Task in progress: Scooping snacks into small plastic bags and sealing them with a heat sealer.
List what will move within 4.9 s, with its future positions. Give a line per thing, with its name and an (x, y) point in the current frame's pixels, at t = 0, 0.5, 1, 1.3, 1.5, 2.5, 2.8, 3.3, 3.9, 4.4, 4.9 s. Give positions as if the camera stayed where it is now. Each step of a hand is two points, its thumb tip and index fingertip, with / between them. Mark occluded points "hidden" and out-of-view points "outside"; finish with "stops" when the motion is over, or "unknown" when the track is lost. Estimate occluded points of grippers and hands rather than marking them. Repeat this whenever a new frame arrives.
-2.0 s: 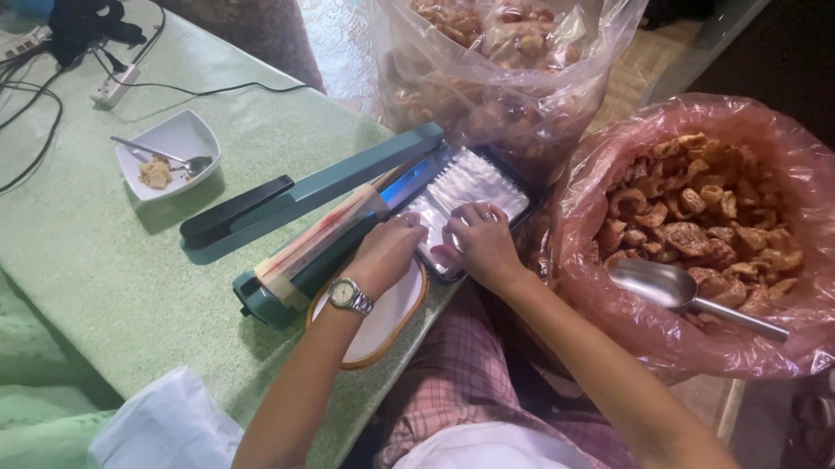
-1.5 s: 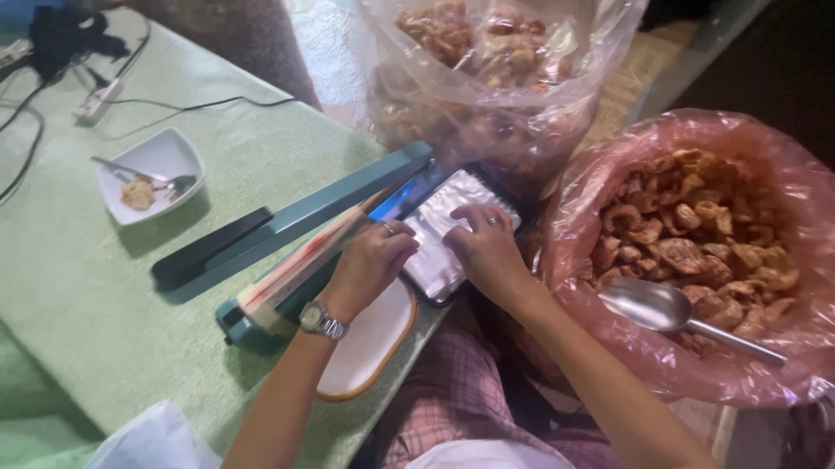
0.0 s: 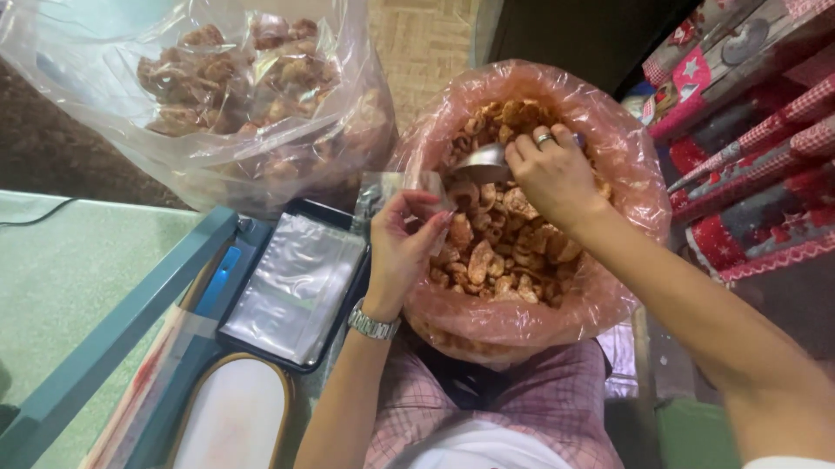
metal scoop: (488, 163) (495, 231) (492, 260) (503, 237) (510, 233) (563, 212) (564, 204) (568, 201) (566, 182) (566, 224) (509, 255)
small clear plastic bag: (402, 195) (419, 210) (403, 203) (409, 203) (407, 196) (495, 212) (504, 214) (508, 220) (507, 214) (486, 204) (501, 202)
left hand: (455, 213)/(439, 202) (447, 216)/(450, 213) (450, 224)/(449, 219) (421, 211)/(419, 201) (430, 209)/(430, 201) (491, 210)/(495, 206) (493, 209)/(490, 204) (494, 210)/(486, 207) (490, 208)/(486, 204) (455, 196)/(460, 193) (473, 199)/(473, 193)
right hand: (521, 160)/(518, 155) (520, 226)/(518, 230) (529, 259)/(514, 255) (548, 243)/(529, 232) (548, 247)/(528, 231) (633, 224)/(601, 217) (608, 219)/(607, 227) (591, 172)/(595, 191) (586, 152)/(586, 170) (625, 220)/(623, 236) (504, 238)/(499, 184)

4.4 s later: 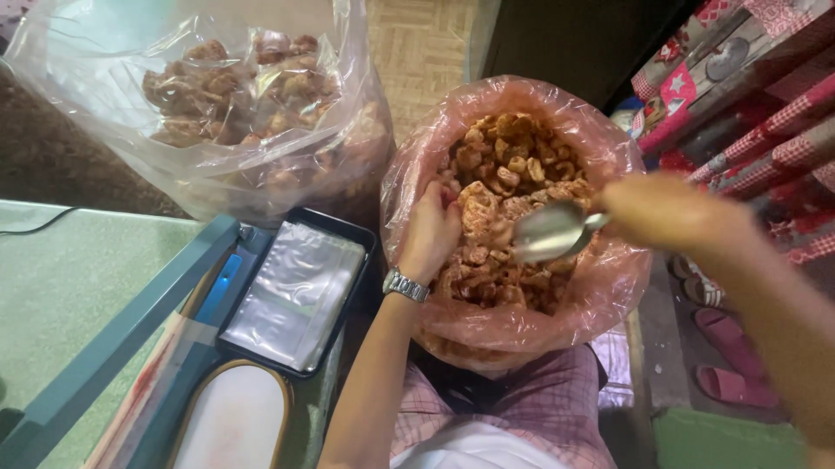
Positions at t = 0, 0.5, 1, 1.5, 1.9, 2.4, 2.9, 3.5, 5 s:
metal scoop: (556, 231) (494, 256) stops
small clear plastic bag: (480, 214) (495, 211) (490, 206) (495, 216) (485, 227) (471, 204) (454, 192) (451, 188) (456, 169)
left hand: (451, 206)/(456, 203) (468, 209)/(468, 202) (477, 211)/(474, 210) (490, 215)/(489, 209) (507, 273)/(467, 154) (489, 263)/(485, 199) (478, 247)/(452, 186) (481, 247)/(454, 183) (456, 196)/(414, 158)
right hand: (614, 228)/(612, 244) (498, 246)/(492, 194) (489, 201)/(498, 169) (485, 219)/(480, 188) (496, 217)/(492, 211) (511, 214)/(505, 198) (467, 249)/(458, 242) (470, 264)/(463, 246) (496, 193)/(498, 183)

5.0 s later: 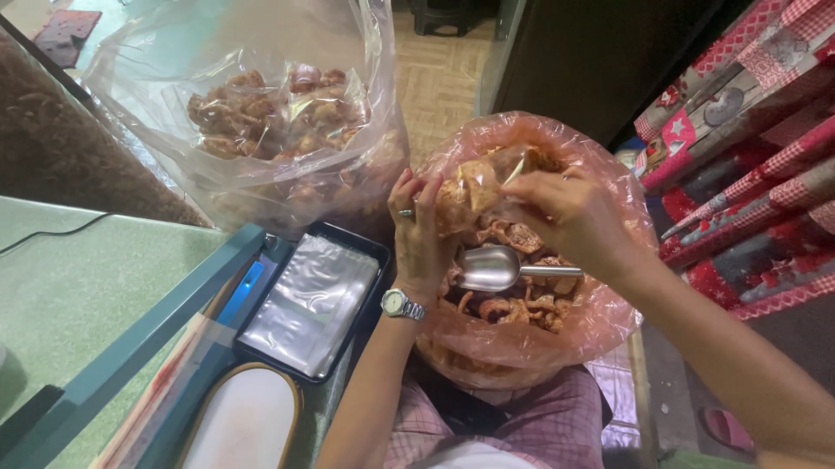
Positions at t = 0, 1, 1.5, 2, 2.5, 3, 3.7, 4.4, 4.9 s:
small clear plastic bag: (475, 190) (478, 209) (500, 215) (489, 209) (497, 217) (490, 223) (464, 224) (228, 419) outside
left hand: (473, 216)/(437, 178) (453, 216)/(446, 184) (493, 256)/(472, 182) (467, 243)/(454, 178) (488, 238)/(464, 179) (506, 253)/(479, 181) (495, 265)/(474, 204) (297, 447)/(185, 407) outside/(106, 467)
right hand: (511, 214)/(514, 204) (512, 240)/(510, 224) (542, 223)/(542, 199) (510, 217)/(505, 186) (511, 226)/(518, 201) (511, 196)/(499, 207) (544, 173)/(517, 134) (255, 431)/(229, 374) outside/(151, 441)

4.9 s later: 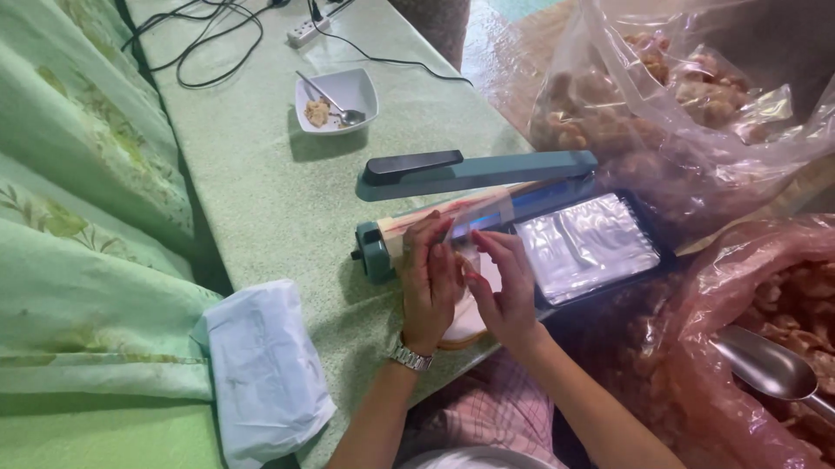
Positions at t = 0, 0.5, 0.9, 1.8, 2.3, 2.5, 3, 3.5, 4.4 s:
small clear plastic bag: (467, 250) (470, 256) (480, 282) (455, 258) (451, 253) (456, 259) (466, 278) (459, 272) (451, 259)
left hand: (436, 250)/(449, 221) (449, 238)/(449, 235) (448, 262)/(440, 269) (411, 216)/(397, 217) (413, 224)/(421, 210) (415, 218)/(426, 198) (421, 215)/(426, 211) (428, 194)/(425, 197) (399, 183)/(394, 187)
right hand: (463, 275)/(476, 230) (493, 246)/(492, 232) (539, 257)/(536, 257) (464, 205)/(457, 204) (469, 222)/(469, 218) (457, 103)/(453, 109) (372, 167)/(379, 128) (372, 177)/(376, 141) (367, 166)/(372, 130)

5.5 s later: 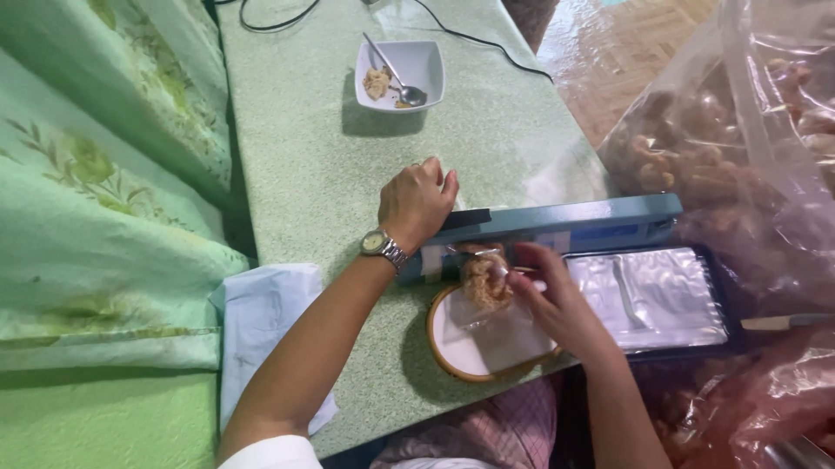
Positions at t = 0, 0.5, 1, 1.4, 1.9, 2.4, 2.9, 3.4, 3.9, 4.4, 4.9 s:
metal scoop: outside outside outside outside outside outside outside outside (815, 464) (769, 442) (730, 465)
small clear plastic bag: (485, 280) (484, 282) (481, 281) (500, 295) outside (763, 94) stops
small clear plastic bag: hidden hidden hidden hidden hidden (641, 289) (636, 290) (829, 364) outside outside outside
teal heat sealer: (538, 232) (537, 230) (538, 234) (523, 213) stops
left hand: (454, 174)/(437, 187) (455, 174)/(437, 187) (463, 171)/(439, 182) (579, 100)/(565, 77) (689, 275)/(696, 241) (578, 280)/(591, 286) (587, 288)/(599, 284) (810, 363)/(799, 357) outside outside outside
right hand: (514, 271)/(516, 243) (483, 285)/(480, 248) (485, 279)/(484, 244) (511, 309)/(504, 272) outside (582, 316)/(591, 310) (595, 310)/(599, 307) outside outside outside outside

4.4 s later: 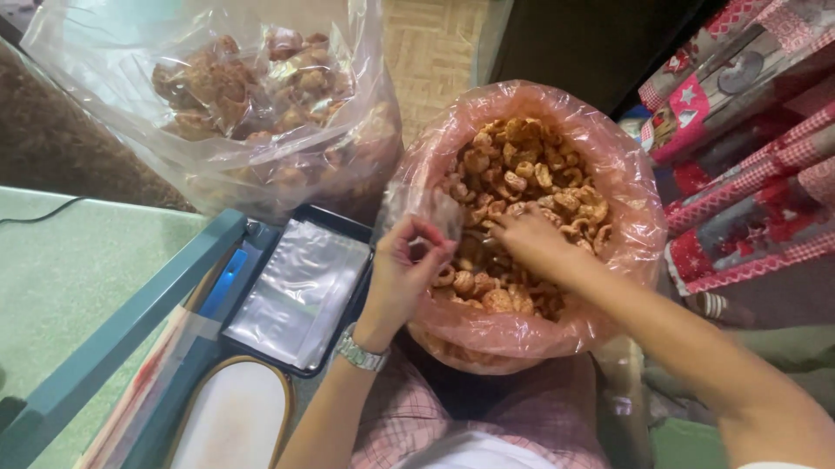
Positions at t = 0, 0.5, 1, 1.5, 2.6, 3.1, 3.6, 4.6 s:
metal scoop: (483, 240) (489, 272) (483, 278) (512, 239) (577, 218) (575, 216) (529, 275) (541, 292)
small clear plastic bag: (423, 216) (423, 226) (417, 233) (425, 206) (512, 210) (527, 229) (487, 227) (497, 252)
left hand: (453, 241)/(440, 239) (429, 227)/(433, 229) (427, 232)/(424, 224) (436, 206)/(432, 204) (521, 214)/(528, 212) (523, 223)/(524, 215) (484, 193)/(487, 185) (478, 334)/(532, 244)
right hand: (514, 242)/(506, 234) (536, 259)/(516, 254) (532, 266)/(513, 262) (572, 248)/(553, 237) (667, 235)/(626, 210) (642, 210)/(638, 230) (594, 284)/(586, 277) (481, 209)/(497, 208)

